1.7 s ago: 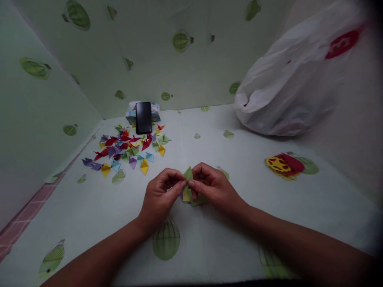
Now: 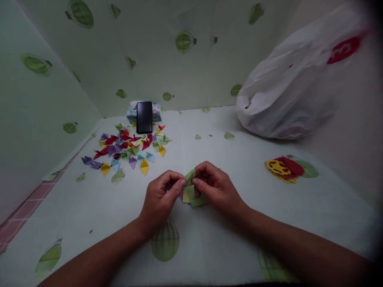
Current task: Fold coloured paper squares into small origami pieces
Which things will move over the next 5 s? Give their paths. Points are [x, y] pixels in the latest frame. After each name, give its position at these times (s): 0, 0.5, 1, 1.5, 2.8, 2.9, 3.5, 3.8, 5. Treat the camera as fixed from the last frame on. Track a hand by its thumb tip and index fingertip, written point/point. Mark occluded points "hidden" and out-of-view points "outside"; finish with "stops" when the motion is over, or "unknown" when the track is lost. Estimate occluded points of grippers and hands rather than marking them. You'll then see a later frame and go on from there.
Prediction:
left hand: [186, 181]/[185, 184] [186, 181]/[184, 183] [185, 181]/[184, 183] [186, 181]/[184, 182] [193, 188]/[189, 194] [193, 186]/[191, 193] [194, 188]/[193, 194] [193, 187]/[189, 197] [193, 190]/[190, 195]
right hand: [191, 180]/[197, 180] [191, 180]/[194, 181] [190, 184]/[192, 186] [191, 180]/[194, 182] [187, 183]/[195, 187] [188, 181]/[196, 187] [192, 179]/[198, 189] stops

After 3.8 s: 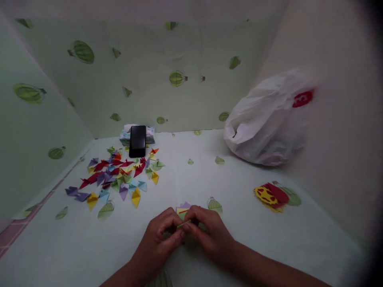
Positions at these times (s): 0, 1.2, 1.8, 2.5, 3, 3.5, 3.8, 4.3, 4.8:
left hand: [187, 228]/[183, 240] [188, 232]/[185, 236] [176, 227]/[181, 230] [178, 230]/[183, 235] [172, 215]/[180, 232] [176, 215]/[175, 226] [185, 225]/[183, 225] [184, 223]/[181, 229] [181, 218]/[179, 228]
right hand: [183, 225]/[190, 233] [188, 220]/[192, 232] [192, 226]/[185, 228] [192, 230]/[187, 239] [188, 228]/[183, 233] [190, 212]/[186, 211] [185, 215]/[189, 222] [184, 219]/[189, 227] [184, 217]/[190, 227]

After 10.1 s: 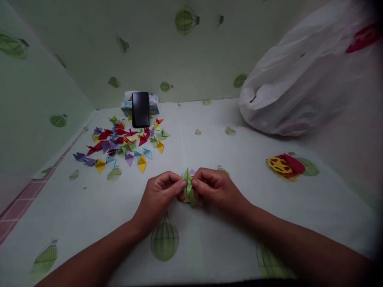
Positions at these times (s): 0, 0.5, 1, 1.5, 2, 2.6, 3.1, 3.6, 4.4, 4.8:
green origami paper piece: [187, 184] [188, 185] [188, 186] [189, 186] [190, 189] [191, 192] [185, 182] stops
left hand: [187, 182]/[185, 188] [190, 184]/[186, 189] [191, 185]/[186, 191] [193, 186]/[187, 191] [193, 186]/[189, 191] [194, 191]/[188, 196] [187, 180]/[183, 187] stops
right hand: [190, 181]/[197, 191] [192, 182]/[198, 193] [189, 182]/[197, 190] [192, 184]/[201, 193] [190, 182]/[200, 190] [190, 178]/[198, 194] [186, 184]/[193, 193] [187, 185]/[193, 193] [185, 186]/[191, 191] [184, 188]/[193, 193]

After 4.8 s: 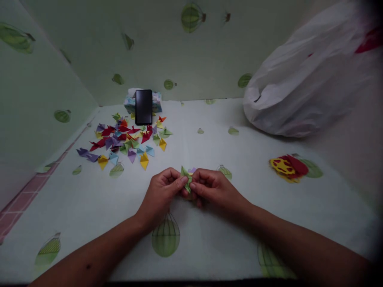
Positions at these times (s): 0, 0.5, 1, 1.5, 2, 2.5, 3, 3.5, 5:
green origami paper piece: [187, 180] [186, 182] [185, 181] [189, 175] [190, 187] [191, 190] [191, 193] [190, 193] [189, 190]
right hand: [187, 185]/[195, 191] [186, 185]/[195, 191] [188, 184]/[196, 190] [191, 176]/[194, 182] [190, 182]/[196, 189] [191, 183]/[199, 191] [190, 184]/[197, 191] [189, 185]/[196, 192] [189, 180]/[196, 191]

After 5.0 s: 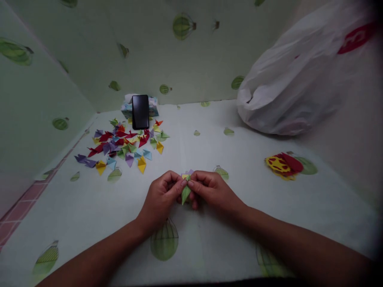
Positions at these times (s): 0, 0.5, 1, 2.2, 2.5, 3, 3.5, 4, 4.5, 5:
green origami paper piece: [186, 191] [186, 191] [186, 195] [189, 182] stops
right hand: [185, 181]/[193, 192] [186, 181]/[192, 189] [187, 182]/[195, 193] [194, 174]/[196, 185] [194, 174]/[196, 186] [190, 177]/[192, 186] [193, 175]/[196, 184] [193, 174]/[197, 183] [190, 178]/[195, 187] [191, 177]/[196, 186]

